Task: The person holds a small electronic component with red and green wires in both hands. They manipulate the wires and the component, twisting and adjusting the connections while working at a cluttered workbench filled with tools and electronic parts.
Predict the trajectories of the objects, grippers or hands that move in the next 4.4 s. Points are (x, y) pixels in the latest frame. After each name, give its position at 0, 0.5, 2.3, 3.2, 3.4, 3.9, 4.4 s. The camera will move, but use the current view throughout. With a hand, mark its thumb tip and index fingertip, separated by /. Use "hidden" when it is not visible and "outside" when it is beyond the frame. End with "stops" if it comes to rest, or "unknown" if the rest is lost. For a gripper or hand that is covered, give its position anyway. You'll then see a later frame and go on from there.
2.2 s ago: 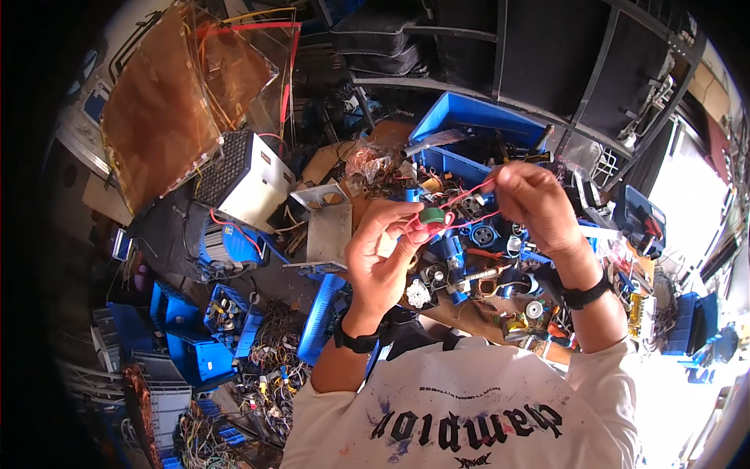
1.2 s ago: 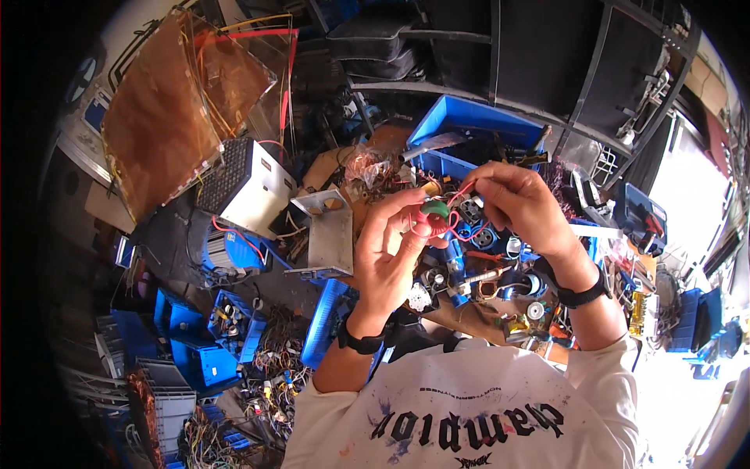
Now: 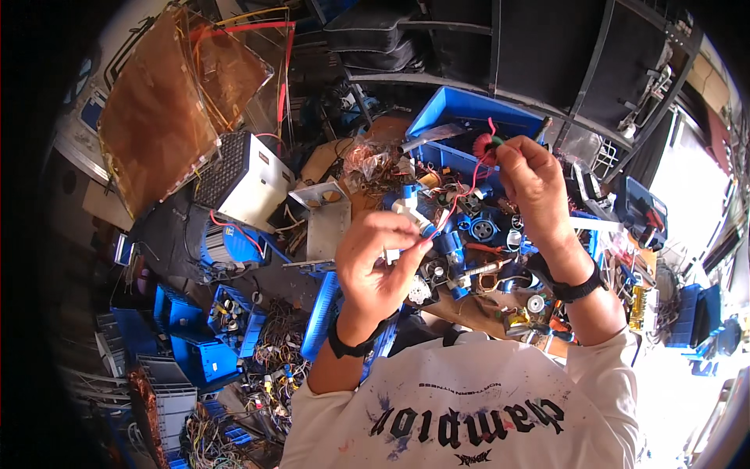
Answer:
green ring core wound with red wire: (489, 148) (472, 177) (377, 179) (382, 159) (385, 158) (391, 163) (380, 172)
left hand: (422, 238)/(407, 240) (429, 243)/(423, 207) (371, 190)/(376, 179) (376, 172)/(378, 156) (380, 172)/(381, 155) (391, 179)/(385, 159) (383, 186)/(382, 161)
right hand: (497, 152)/(490, 165) (484, 176)/(484, 182) (391, 174)/(393, 168) (407, 182)/(404, 170) (405, 188)/(407, 173) (415, 185)/(416, 175) (380, 200)/(384, 186)

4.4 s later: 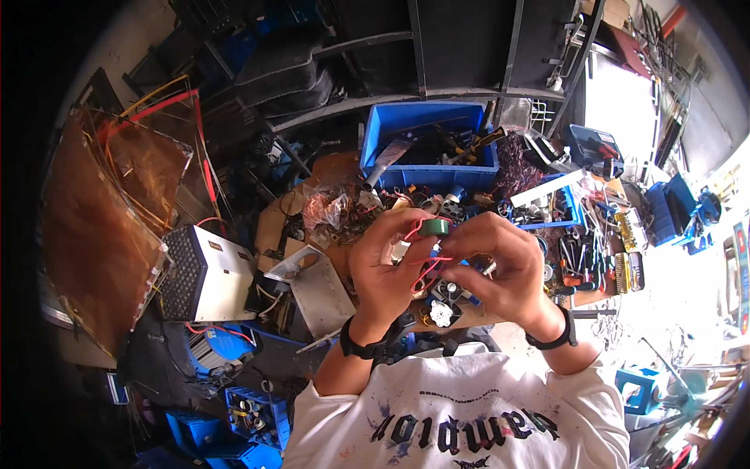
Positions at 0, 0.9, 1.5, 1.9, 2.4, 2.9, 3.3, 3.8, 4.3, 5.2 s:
green ring core wound with red wire: (434, 229) (442, 238) (422, 217) (426, 217) (445, 240) (412, 217) (420, 216) (433, 222) (454, 234) (458, 234)
left hand: (434, 241)/(423, 214) (443, 247)/(433, 224) (429, 231)/(420, 213) (426, 229)/(420, 212) (442, 252)/(437, 229) (420, 235)/(408, 214) (432, 239)/(417, 216) (443, 241)/(428, 223) (457, 251)/(451, 228) (452, 251)/(448, 228)
right hand: (455, 260)/(459, 244) (499, 205)/(470, 226) (532, 181)/(514, 199) (549, 175)/(527, 190) (538, 187)/(511, 204) (571, 167)/(557, 166) (530, 190)/(507, 178) (488, 212)/(476, 194) (472, 246)/(470, 232) (461, 217)/(454, 223)

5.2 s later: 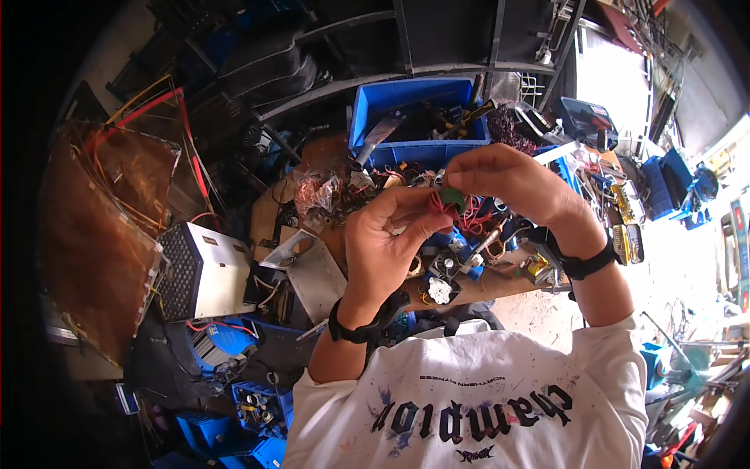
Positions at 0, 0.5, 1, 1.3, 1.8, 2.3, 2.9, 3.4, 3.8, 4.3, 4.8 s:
green ring core wound with red wire: (449, 200) (440, 190) (443, 191) (444, 185) (447, 202) (441, 196) (434, 189) (446, 196) (448, 204) (444, 201) (435, 189)
left hand: (443, 218)/(438, 195) (442, 210)/(431, 184) (443, 206)/(436, 181) (440, 197)/(435, 179) (436, 209)/(440, 187) (434, 208)/(435, 186) (440, 203)/(432, 180) (439, 205)/(440, 185) (440, 211)/(441, 190) (440, 214)/(438, 184) (436, 203)/(429, 179)
right hand: (450, 182)/(444, 190) (455, 194)/(464, 182) (466, 190)/(472, 181) (463, 183)/(468, 177) (468, 179)/(470, 168) (461, 190)/(455, 184) (452, 195)/(452, 176) (470, 179)/(470, 177) (469, 175)/(465, 173) (457, 183)/(452, 180) (450, 195)/(445, 179)

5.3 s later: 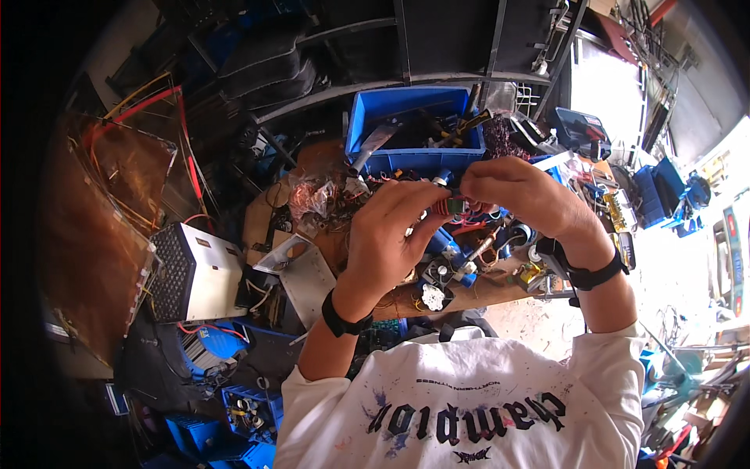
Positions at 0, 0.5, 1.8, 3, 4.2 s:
green ring core wound with red wire: (451, 206) (442, 191) (451, 216) (439, 199) (437, 220)
left hand: (443, 217)/(443, 194) (435, 199)/(438, 180) (444, 226)/(438, 203) (431, 206)/(433, 186) (430, 227)/(434, 208)
right hand: (467, 190)/(465, 190) (464, 160)/(464, 173) (448, 199)/(446, 208) (459, 178)/(454, 173) (470, 186)/(475, 182)

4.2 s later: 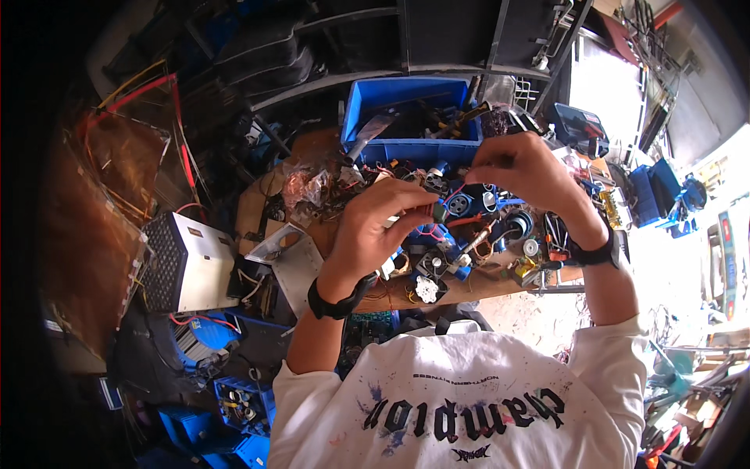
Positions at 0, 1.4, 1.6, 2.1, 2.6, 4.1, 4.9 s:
green ring core wound with red wire: (436, 211) (445, 190) (442, 189) (447, 199) (477, 189) (549, 200) (559, 208)
left hand: (429, 219)/(434, 199) (434, 200)/(433, 183) (438, 200)/(438, 186) (448, 214)/(443, 191) (466, 198)/(471, 179) (550, 206)/(547, 187) (550, 217)/(542, 199)
right hand: (471, 177)/(476, 174) (449, 209)/(454, 187) (454, 204)/(453, 189) (459, 200)/(459, 194) (498, 174)/(493, 180) (562, 192)/(551, 189) (577, 219)/(577, 207)

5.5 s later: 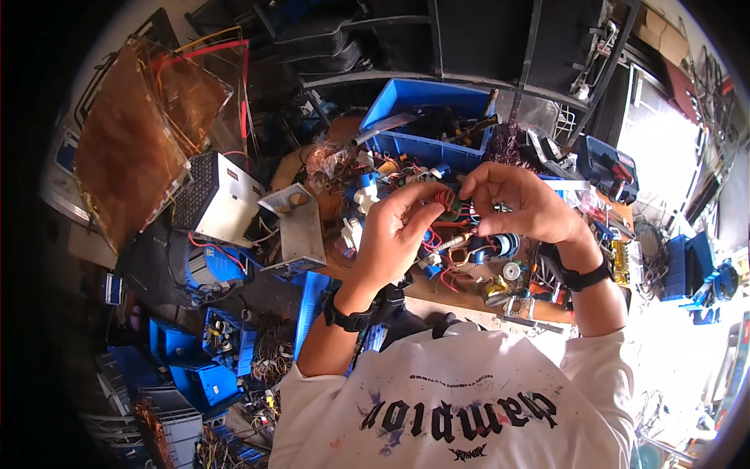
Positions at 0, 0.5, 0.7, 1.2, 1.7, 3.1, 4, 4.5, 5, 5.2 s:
green ring core wound with red wire: (448, 203) (443, 196) (444, 201) (432, 196) (429, 204) (430, 195) (443, 200) (440, 193) stops
left hand: (440, 207)/(443, 197) (430, 197)/(438, 185) (432, 203)/(438, 190) (426, 200)/(433, 189) (418, 199)/(431, 189) (420, 194)/(429, 182) (433, 200)/(437, 188) (433, 200)/(436, 190) (435, 189)/(438, 176) (434, 189)/(438, 175)
right hand: (476, 221)/(468, 194) (512, 165)/(505, 168) (487, 217)/(487, 212) (503, 185)/(494, 201) (511, 155)/(504, 163) (460, 199)/(456, 184) (455, 197)/(446, 182) (455, 218)/(460, 200) (532, 150)/(525, 172) (563, 133)/(548, 174)

